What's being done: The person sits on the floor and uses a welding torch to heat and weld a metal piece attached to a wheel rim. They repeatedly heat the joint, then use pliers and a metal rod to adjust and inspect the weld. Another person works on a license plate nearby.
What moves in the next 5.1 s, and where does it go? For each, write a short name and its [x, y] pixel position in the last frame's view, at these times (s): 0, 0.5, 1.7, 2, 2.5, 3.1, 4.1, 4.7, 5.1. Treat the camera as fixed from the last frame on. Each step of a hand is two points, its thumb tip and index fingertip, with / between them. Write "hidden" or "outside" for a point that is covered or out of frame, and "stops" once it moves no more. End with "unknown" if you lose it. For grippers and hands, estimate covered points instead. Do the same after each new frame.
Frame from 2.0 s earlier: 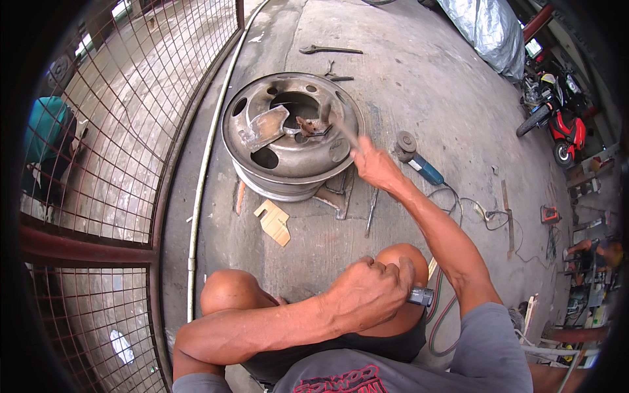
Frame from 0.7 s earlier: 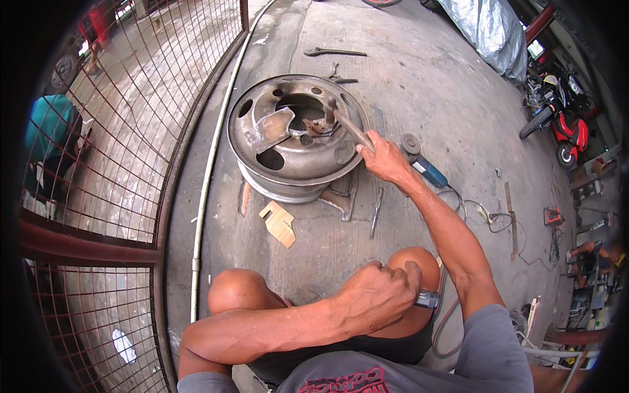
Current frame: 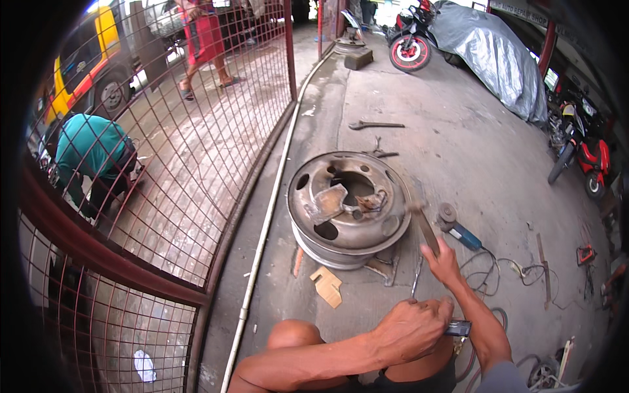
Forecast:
wooden-handled hammer: [426, 228] [358, 296] [372, 297] stops
locking pliers: [381, 152] [381, 152] [381, 152] [381, 152] [384, 156] [429, 129] [411, 198] [397, 217] [376, 207]
small dark lighter: [458, 328] [475, 318] [230, 277] [210, 350] [231, 333] [365, 275] [402, 237] [367, 267] [320, 289]
left hand: [431, 328]/[436, 308] [445, 309]/[449, 287] [246, 258]/[240, 282] [222, 331]/[230, 357] [236, 314]/[235, 342] [359, 275]/[360, 269] [417, 222]/[421, 244] [386, 254]/[389, 260] [344, 272]/[343, 268]
right hand: [421, 250]/[428, 243] [394, 294]/[392, 284] [386, 174]/[388, 157] [387, 175]/[380, 147] [396, 167]/[389, 160] [444, 136]/[447, 137] [422, 237]/[416, 232] [405, 234]/[393, 253] [388, 222]/[365, 240]

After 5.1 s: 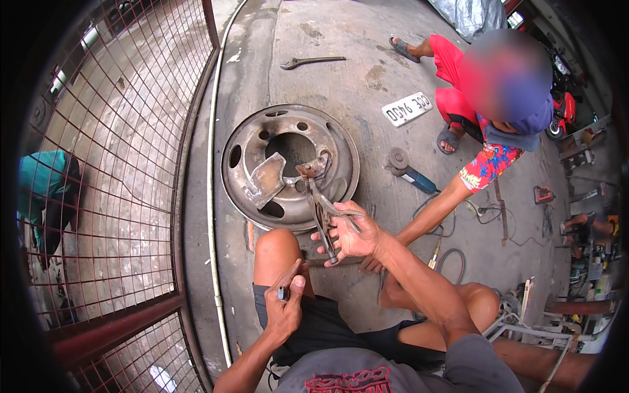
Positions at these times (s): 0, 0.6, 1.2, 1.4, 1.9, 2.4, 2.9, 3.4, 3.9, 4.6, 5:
locking pliers: [323, 211] [319, 203] [324, 199] [328, 200] [328, 210] [337, 204] [333, 207] [338, 206] [346, 206] [369, 206] [385, 201]
rusty metal bracket with holes: [313, 167] [313, 167] [314, 161] [316, 162] [312, 172] [312, 175] [310, 178] [311, 180] [323, 173] [342, 173] [369, 171]
small dark lighter: [282, 293] [283, 298] [288, 295] [289, 295] [290, 295] [295, 294] [300, 295] [299, 298] [300, 291] [360, 219] [359, 223]
left hand: [301, 275]/[298, 262] [300, 282]/[295, 267] [304, 280]/[300, 264] [304, 280]/[300, 264] [307, 280]/[303, 265] [310, 281]/[305, 264] [313, 282]/[308, 265] [313, 285]/[306, 267] [314, 274]/[312, 262] [371, 213]/[377, 234] [401, 222]/[388, 220]
right hand: [337, 204]/[315, 222] [330, 197]/[309, 211] [338, 200]/[325, 213] [342, 199]/[323, 210] [342, 208]/[326, 221] [364, 202]/[331, 216] [360, 203]/[334, 217] [369, 200]/[335, 215] [367, 204]/[345, 216] [397, 205]/[363, 211] [415, 208]/[379, 212]

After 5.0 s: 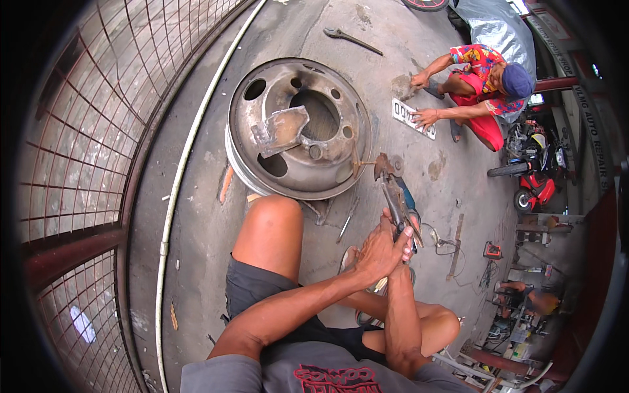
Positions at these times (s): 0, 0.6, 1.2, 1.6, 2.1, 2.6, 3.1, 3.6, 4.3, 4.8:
locking pliers: [396, 201] [368, 192] [356, 193] [352, 191] [324, 193] [308, 191] [310, 184] [320, 196] [330, 204] [333, 202]
rusty metal bracket with holes: [381, 166] [343, 137] [330, 144] [324, 144] [337, 144] [344, 153] [350, 158] [354, 155] [356, 160] [361, 160]
clear-handled screwdriver: [348, 220] [348, 220] [348, 220] [348, 220] [348, 220] [348, 220] [348, 220] [341, 224] [349, 182] [358, 186]
small dark lighter: [364, 214] [360, 220] [335, 210] [342, 208] [320, 201] [297, 194] [296, 177] hidden hidden hidden
left hand: [408, 227]/[387, 221] [376, 212]/[379, 220] [350, 198]/[351, 206] [366, 202]/[356, 211] [343, 193]/[334, 210] [316, 210]/[304, 213] [317, 199]/[306, 204] [338, 189]/[324, 204] [341, 205]/[332, 211] [337, 205]/[330, 213]
right hand: [413, 218]/[380, 209] [380, 202]/[362, 201] [382, 198]/[357, 204] [381, 197]/[358, 206] [326, 211]/[323, 207] [373, 273]/[372, 263] [354, 226]/[346, 215] [353, 225]/[350, 220] [346, 191]/[344, 196] [356, 199]/[352, 203]

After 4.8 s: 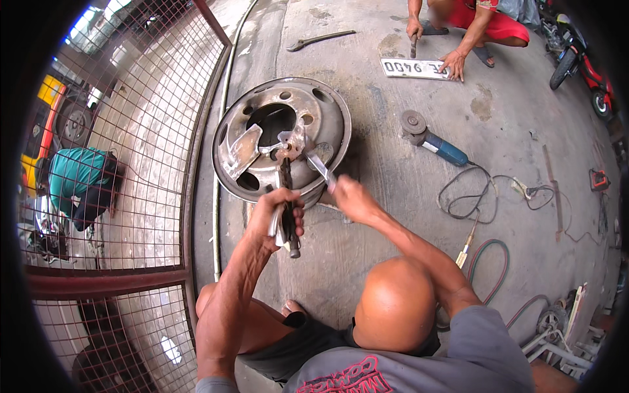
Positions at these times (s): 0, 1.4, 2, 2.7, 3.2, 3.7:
locking pliers: [286, 196] [277, 206] [280, 207] [277, 205] [264, 205] [274, 220]
rusty metal bracket with holes: [293, 142] [279, 156] [281, 153] [275, 156] [257, 158] [254, 168]
clear-handled screwdriver: [322, 169] [314, 183] [320, 173] [321, 163] [340, 172] [319, 194]
left hand: [288, 198]/[294, 208] [279, 204]/[296, 216] [276, 205]/[297, 218] [268, 204]/[294, 215] [257, 205]/[283, 214] [263, 227]/[297, 222]
right hand: [332, 182]/[338, 189] [325, 197]/[335, 204] [329, 197]/[338, 205] [334, 185]/[343, 192] [349, 197]/[357, 206] [339, 218]/[348, 221]

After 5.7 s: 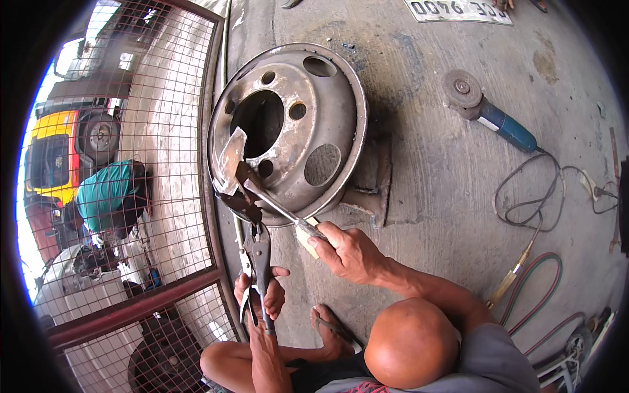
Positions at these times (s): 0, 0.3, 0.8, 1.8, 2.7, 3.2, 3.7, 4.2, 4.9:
locking pliers: [258, 260] [254, 258] [252, 260] [270, 254] [263, 252] [272, 235] [274, 241] [270, 238] [289, 229]
rusty metal bracket with holes: [246, 195] [242, 194] [241, 196] [238, 198] [226, 208] [232, 189] [227, 200] [216, 213] [214, 219]
clear-handled screwdriver: [290, 216] [304, 197] [284, 198] [277, 189] [263, 214] [272, 223] [277, 220] [267, 187] [280, 267]
small dark lighter: hidden hidden hidden [246, 271] [242, 263] [259, 243] [261, 243] [263, 240] [275, 231]
left hand: [235, 272]/[285, 272] [233, 270]/[280, 269] [231, 271]/[281, 272] [251, 265]/[280, 253] [254, 259]/[275, 252] [259, 236]/[289, 233] [266, 252]/[285, 234] [292, 247]/[279, 228] [298, 232]/[298, 236]
right hand: [320, 238]/[324, 234] [327, 227]/[333, 229] [308, 217]/[323, 220] [304, 204]/[318, 217] [288, 228]/[299, 244] [311, 230]/[324, 243] [326, 218]/[341, 231] [305, 198]/[325, 206] [364, 239]/[377, 245]

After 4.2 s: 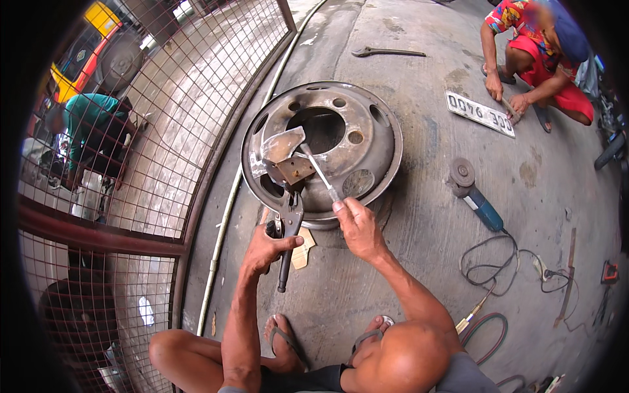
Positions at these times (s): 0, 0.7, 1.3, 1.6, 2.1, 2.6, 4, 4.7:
locking pliers: [289, 226] [308, 225] [346, 263] [349, 271] [344, 273] [340, 299] stops
rusty metal bracket with holes: [290, 172] [282, 176] [279, 198] stops
clear-handled screwdriver: [324, 179] [340, 232] [370, 289] [343, 314] [343, 314] [343, 314] [343, 314] hidden
brass welding torch: [466, 320] [466, 320] [466, 320] [466, 320] [469, 317] [455, 269] [368, 223] [354, 229]
small dark lighter: [272, 229] [284, 227] [326, 257] [339, 267] [356, 251] [382, 224] [284, 158] [258, 140]
left hand: [302, 243]/[287, 226] [309, 234]/[299, 240] [338, 270]/[323, 267] [347, 276]/[332, 275] [348, 262]/[335, 264] [368, 237]/[364, 228] [297, 157]/[286, 173] [276, 139]/[271, 162]
right hand: [336, 204]/[344, 219] [367, 255]/[370, 267] [396, 305]/[404, 301] [393, 361]/[393, 352] [398, 372]/[393, 363] [408, 356]/[408, 340] [371, 317]/[370, 299] [365, 318]/[364, 306]

